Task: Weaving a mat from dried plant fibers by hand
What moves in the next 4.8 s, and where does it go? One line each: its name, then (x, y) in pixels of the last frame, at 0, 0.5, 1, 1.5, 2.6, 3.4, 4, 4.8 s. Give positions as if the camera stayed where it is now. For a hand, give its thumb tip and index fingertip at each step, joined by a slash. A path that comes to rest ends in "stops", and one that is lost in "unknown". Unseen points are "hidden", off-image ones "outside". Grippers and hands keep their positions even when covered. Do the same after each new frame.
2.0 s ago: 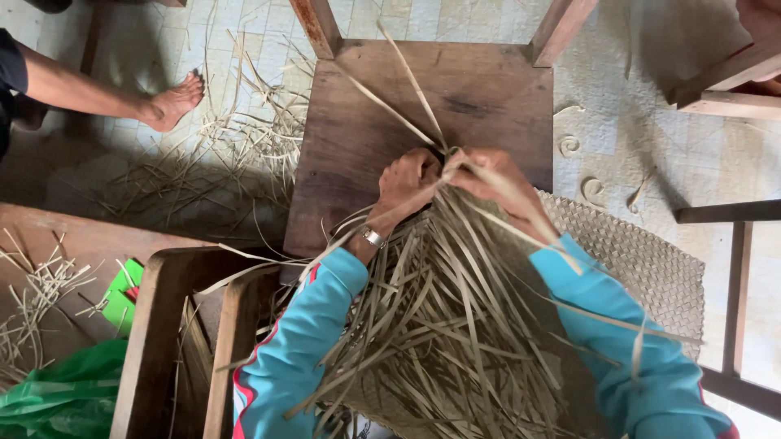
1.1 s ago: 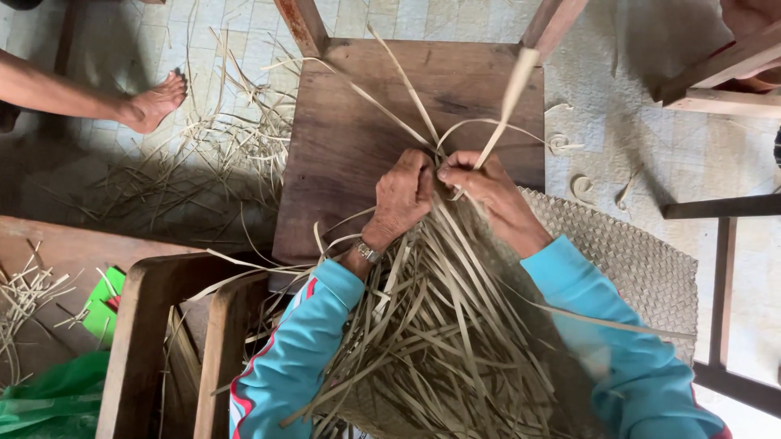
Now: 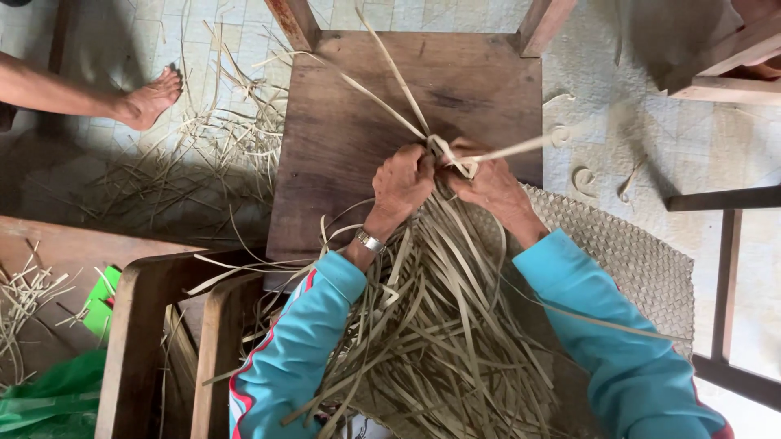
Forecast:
left hand: (426, 160)/(424, 168) (433, 163)/(429, 158) (440, 167)/(434, 162) (435, 157)/(427, 166) (446, 154)/(435, 167) (424, 169)/(430, 166) (424, 173)/(425, 164) (421, 164)/(422, 155)
right hand: (450, 174)/(440, 161) (453, 177)/(465, 180) (448, 149)/(452, 139) (452, 151)/(448, 135) (443, 174)/(445, 170) (443, 185)/(440, 173) (437, 165)/(429, 162) (434, 188)/(434, 184)

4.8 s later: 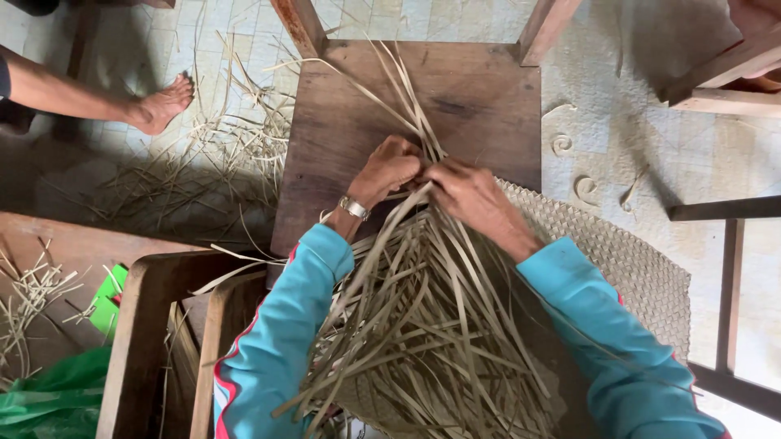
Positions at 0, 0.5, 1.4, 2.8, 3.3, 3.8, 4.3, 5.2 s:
left hand: (421, 168)/(423, 160) (427, 165)/(424, 169) (435, 138)/(427, 150) outside (464, 144)/(458, 148) (461, 63)/(465, 69) outside (449, 129)/(452, 168)
right hand: (434, 191)/(434, 187) (481, 202)/(462, 205) (452, 165)/(458, 165) (451, 162)/(467, 174) (458, 164)/(474, 172) (456, 163)/(461, 167) (453, 163)/(460, 166) (459, 169)/(461, 168)

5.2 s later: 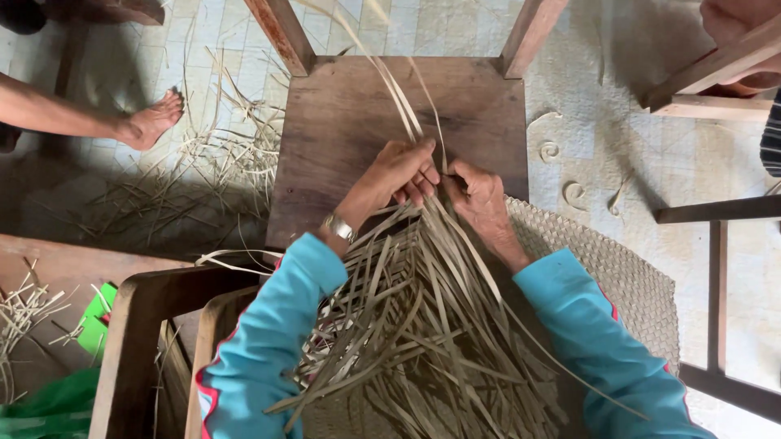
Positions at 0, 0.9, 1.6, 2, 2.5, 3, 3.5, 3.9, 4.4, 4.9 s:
left hand: (434, 141)/(439, 179) (440, 170)/(440, 172) (438, 165)/(435, 167) (436, 171)/(438, 166) (433, 176)/(436, 182) (419, 189)/(414, 191) (424, 184)/(423, 186) (421, 178)/(422, 183) (442, 171)/(438, 184) (437, 171)/(437, 166)
right hand: (446, 179)/(448, 178) (450, 175)/(444, 168) (450, 168)/(449, 171) (446, 170)/(446, 172) (445, 172)/(447, 172) (441, 171)/(447, 170) (440, 172)/(443, 176) (442, 171)/(445, 172) (438, 171)/(441, 172) (458, 188)/(473, 191)

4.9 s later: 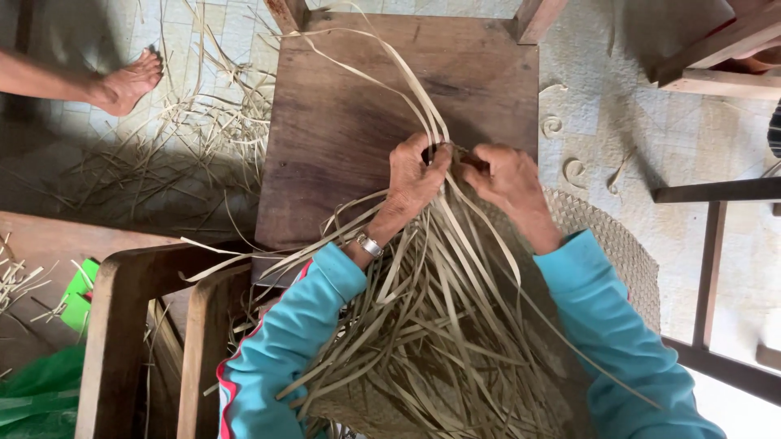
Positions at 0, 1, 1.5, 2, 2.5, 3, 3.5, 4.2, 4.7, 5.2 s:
left hand: (444, 146)/(444, 142) (440, 151)/(426, 158) (436, 149)/(432, 161) (445, 146)/(440, 154) (443, 147)/(442, 146) (443, 148)/(439, 150) (448, 146)/(444, 149) (440, 152)/(444, 140) (420, 156)/(417, 161) (426, 157)/(428, 162)
right hand: (466, 165)/(481, 169) (489, 100)/(479, 76) (473, 127)/(477, 113) (464, 135)/(461, 130) (461, 166)/(465, 152) (459, 165)/(457, 171) (481, 135)/(482, 120) (445, 133)/(444, 133) (454, 142)/(448, 152) (461, 169)/(463, 160)

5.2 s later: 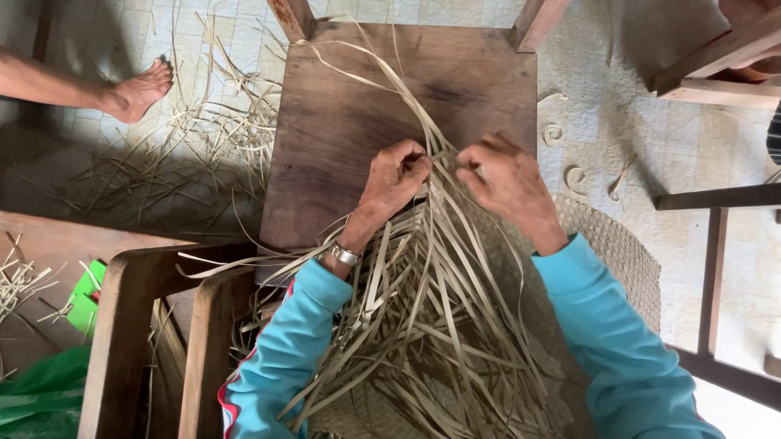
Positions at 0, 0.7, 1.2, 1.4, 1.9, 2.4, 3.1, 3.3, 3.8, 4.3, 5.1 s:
left hand: (426, 161)/(428, 165) (425, 158)/(425, 158) (428, 160)/(428, 153) (430, 162)/(429, 154) (423, 160)/(427, 158) (428, 155)/(425, 164) (434, 158)/(432, 159) (429, 152)/(428, 155) (440, 150)/(432, 160) stops
right hand: (460, 172)/(462, 164) (520, 138)/(513, 118) (469, 237)/(469, 255) (455, 173)/(458, 156) (440, 170)/(433, 148) (450, 172)/(444, 171) (443, 144)/(442, 137) (442, 150)/(446, 146) (474, 158)/(472, 158) (447, 172)/(450, 174) (452, 152)/(449, 134)

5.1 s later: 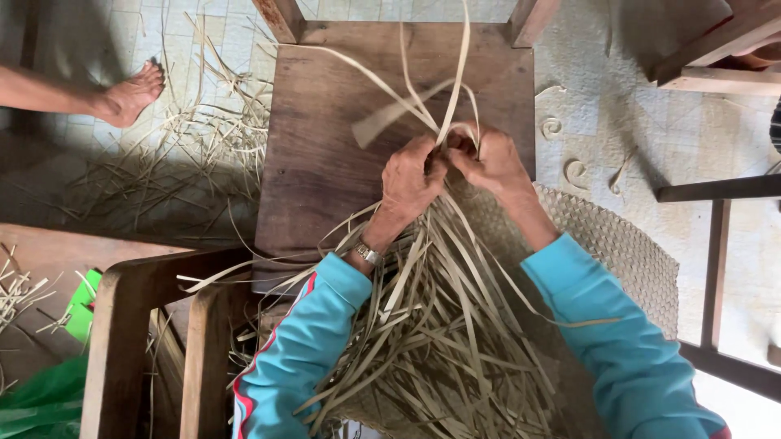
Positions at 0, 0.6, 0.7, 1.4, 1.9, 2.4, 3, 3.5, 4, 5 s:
left hand: (441, 153)/(435, 156) (442, 151)/(426, 159) (441, 147)/(426, 158) (455, 147)/(443, 139) (459, 123)/(456, 123) (449, 138)/(451, 137) (450, 140)/(445, 139) (452, 134)/(454, 139) (437, 151)/(445, 157) (441, 198)/(403, 130)
right hand: (452, 150)/(448, 132) (767, 143)/(703, 193) outside/(682, 115) (458, 156)/(456, 153) (449, 150)/(454, 151) (453, 152)/(455, 147) (445, 148)/(446, 146) (456, 148)/(460, 145) (449, 152)/(448, 153) (455, 144)/(460, 154)

